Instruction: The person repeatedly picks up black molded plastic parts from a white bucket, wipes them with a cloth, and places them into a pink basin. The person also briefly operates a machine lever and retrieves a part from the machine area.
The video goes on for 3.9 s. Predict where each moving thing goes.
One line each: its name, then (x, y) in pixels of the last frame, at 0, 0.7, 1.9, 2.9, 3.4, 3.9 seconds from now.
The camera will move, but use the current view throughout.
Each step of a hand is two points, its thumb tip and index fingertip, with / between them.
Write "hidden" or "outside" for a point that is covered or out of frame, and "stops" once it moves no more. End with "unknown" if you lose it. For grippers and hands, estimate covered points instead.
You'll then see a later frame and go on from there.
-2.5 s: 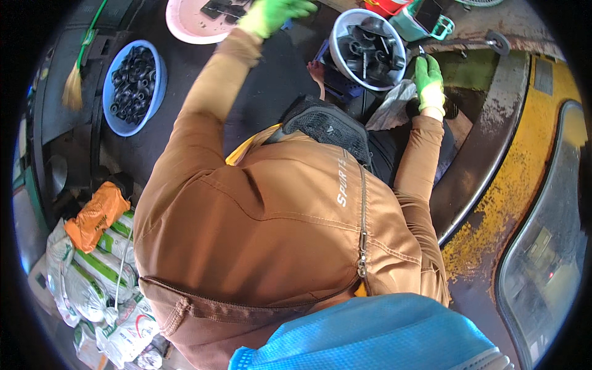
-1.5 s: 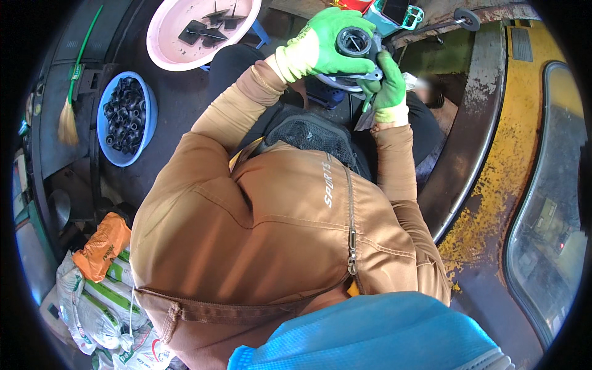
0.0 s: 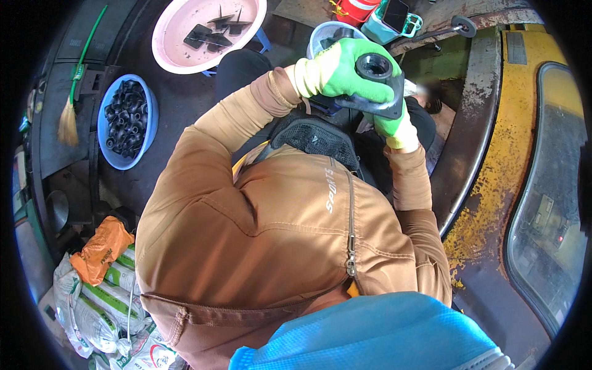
black plastic horn part: (375, 79) (391, 73) (395, 78) (378, 110) (390, 66) (395, 91)
left hand: (384, 98)/(394, 74) (398, 92)/(407, 54) (377, 88)/(414, 55) (372, 135)/(403, 115) (405, 88)/(408, 52) (397, 112)/(416, 85)
right hand: (350, 97)/(358, 64) (367, 70)/(380, 52) (355, 85)/(373, 54) (352, 127)/(353, 91) (368, 71)/(382, 48) (358, 98)/(369, 65)

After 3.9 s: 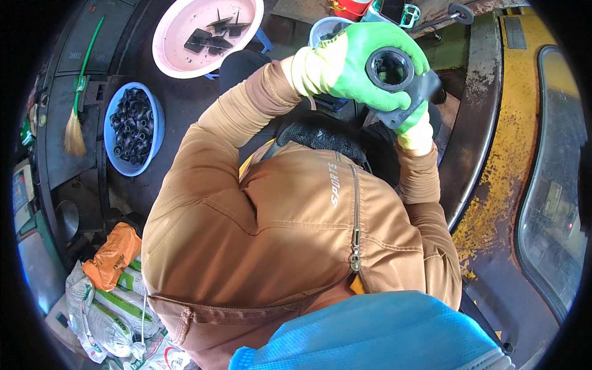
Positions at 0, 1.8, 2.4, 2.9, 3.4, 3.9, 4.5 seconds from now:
black plastic horn part: hidden hidden hidden hidden hidden (369, 30) (398, 60)
small trimming knife: hidden (381, 64) (382, 73) (380, 67) (361, 77) (378, 62) hidden
left hand: (399, 102)/(415, 73) (192, 63)/(197, 47) (349, 205)/(382, 203) (332, 36)/(335, 32) (351, 32)/(336, 29) (377, 43)/(368, 18) (415, 76)/(412, 46)
right hand: (360, 91)/(368, 57) (383, 69)/(385, 66) (383, 76)/(385, 75) (380, 69)/(384, 69) (365, 78)/(371, 81) (380, 68)/(382, 62) (374, 60)/(384, 40)

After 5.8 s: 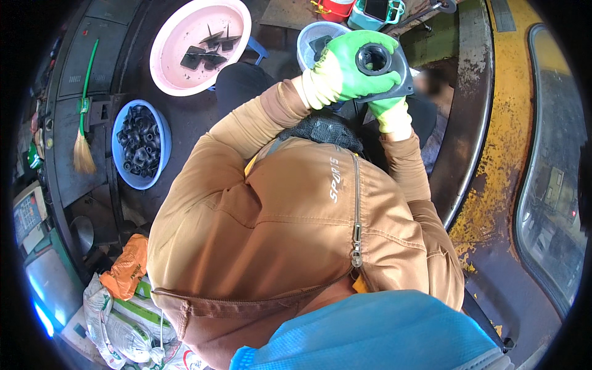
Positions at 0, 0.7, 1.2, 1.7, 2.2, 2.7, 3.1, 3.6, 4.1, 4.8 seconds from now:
black plastic horn part: (379, 67) (370, 98) (382, 59) (378, 73) (360, 108) outside (224, 53) hidden hidden hidden
black plastic horn part: hidden hidden hidden hidden hidden hidden hidden hidden (329, 57) (359, 62)
small trimming knife: hidden hidden hidden hidden hidden (349, 51) (347, 65) (371, 84) (369, 66) (397, 54)
left hand: (393, 82)/(394, 51) (369, 120)/(393, 104) (393, 77)/(393, 41) (384, 92)/(397, 60) (347, 129)/(385, 113) outside (230, 58)/(231, 46) (146, 131)/(135, 131) (323, 53)/(320, 47) (361, 81)/(359, 41)
right hand: (355, 73)/(368, 51) (360, 101)/(352, 78) (359, 60)/(365, 45) (348, 87)/(357, 56) (349, 110)/(341, 82) (347, 48)/(348, 52) (347, 69)/(351, 65) (372, 76)/(377, 71) (371, 72)/(375, 68) (380, 60)/(374, 51)

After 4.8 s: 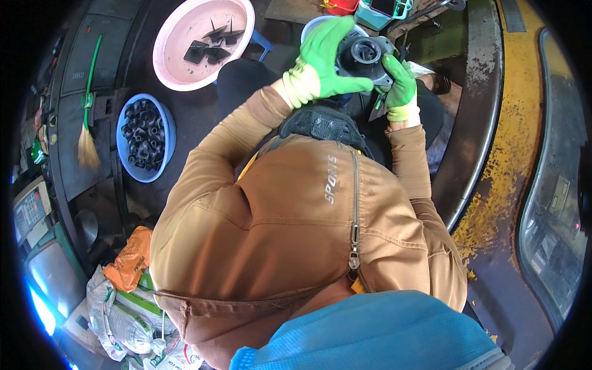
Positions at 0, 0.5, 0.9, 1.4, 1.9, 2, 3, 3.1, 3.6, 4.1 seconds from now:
black plastic horn part: (364, 58) (366, 56) (359, 101) (298, 46) (319, 42) (330, 45) (338, 40) (342, 40) (367, 56) (390, 70)
small trimming knife: (403, 51) (401, 46) (376, 32) (344, 17) (314, 7) (327, 7) (335, 3) (340, 3) (369, 16) hidden
left hand: (366, 78)/(363, 37) (374, 65)/(375, 40) (356, 89)/(378, 84) (292, 27)/(306, 33) (310, 19)/(329, 25) (319, 20)/(340, 27) (327, 13)/(348, 22) (331, 12)/(352, 21) (356, 27)/(376, 38) (388, 44)/(404, 45)
right hand: (386, 57)/(380, 47) (373, 73)/(380, 58) (396, 73)/(408, 54) (497, 345)/(495, 349) (567, 249)/(570, 232) unknown

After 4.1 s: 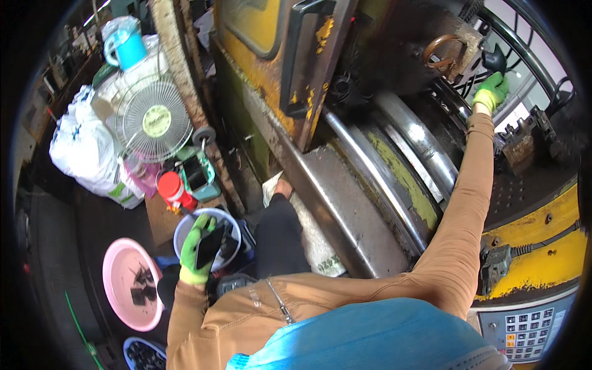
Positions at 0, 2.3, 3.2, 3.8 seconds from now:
black plastic horn part: (211, 245) (172, 298) (217, 244) (212, 246)
black plastic horn part: (494, 61) hidden (135, 299) (135, 299)
yellow sliding machine door with window: (273, 55) (328, 53) (421, 144) (428, 125)
left hand: (195, 232)/(208, 215) (170, 294)/(165, 285) (206, 236)/(208, 233) (204, 261)/(216, 261)
right hand: (495, 71)/(499, 73) (330, 113)/(349, 105) (432, 192)/(453, 194) (429, 197)/(440, 196)

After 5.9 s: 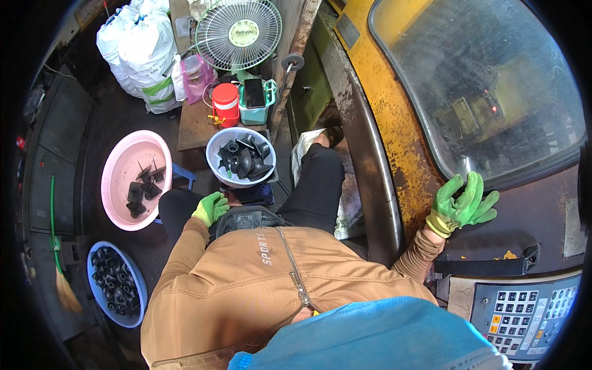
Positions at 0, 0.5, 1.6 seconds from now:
left hand: (216, 191)/(223, 194) (217, 191)/(223, 194) (178, 174)/(188, 164)
right hand: (459, 178)/(468, 171) (460, 178)/(469, 172) (280, 282)/(253, 277)

